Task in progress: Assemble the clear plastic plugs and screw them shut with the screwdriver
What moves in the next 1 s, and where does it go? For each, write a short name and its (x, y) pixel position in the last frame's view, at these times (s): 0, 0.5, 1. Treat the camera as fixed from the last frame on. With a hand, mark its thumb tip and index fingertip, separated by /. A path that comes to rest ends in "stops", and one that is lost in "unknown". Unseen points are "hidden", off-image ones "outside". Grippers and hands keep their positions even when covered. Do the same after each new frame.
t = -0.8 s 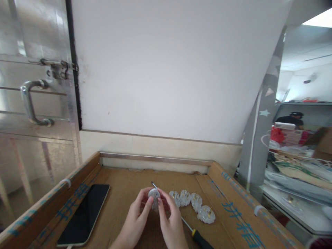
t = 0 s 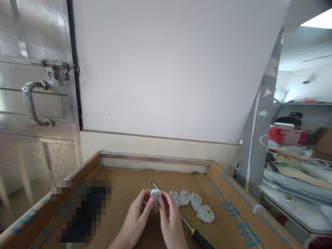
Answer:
left hand: (154, 198)/(158, 197) (157, 205)/(159, 191) (155, 206)/(157, 194)

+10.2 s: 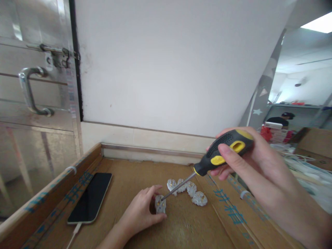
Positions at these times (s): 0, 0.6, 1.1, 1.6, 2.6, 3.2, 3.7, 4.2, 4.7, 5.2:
black and yellow screwdriver: (195, 174) (194, 174) (194, 175) (194, 175) (192, 178) (182, 166) (178, 164) (180, 165) (180, 167) (181, 172)
left hand: (162, 218)/(162, 189) (163, 218)/(163, 190) (162, 217)/(162, 190) (163, 217)/(162, 190) (162, 216)/(162, 190) (164, 216)/(163, 191) (163, 215)/(163, 193) (162, 215)/(163, 195) (161, 203)/(163, 199) (161, 211)/(163, 198)
right hand: (219, 147)/(218, 145) (215, 148)/(215, 144) (215, 150)/(215, 146) (215, 150)/(215, 144) (209, 156)/(211, 149) (184, 135)/(191, 133) (172, 132)/(180, 129) (175, 131)/(180, 124) (178, 127)/(166, 128) (173, 131)/(168, 126)

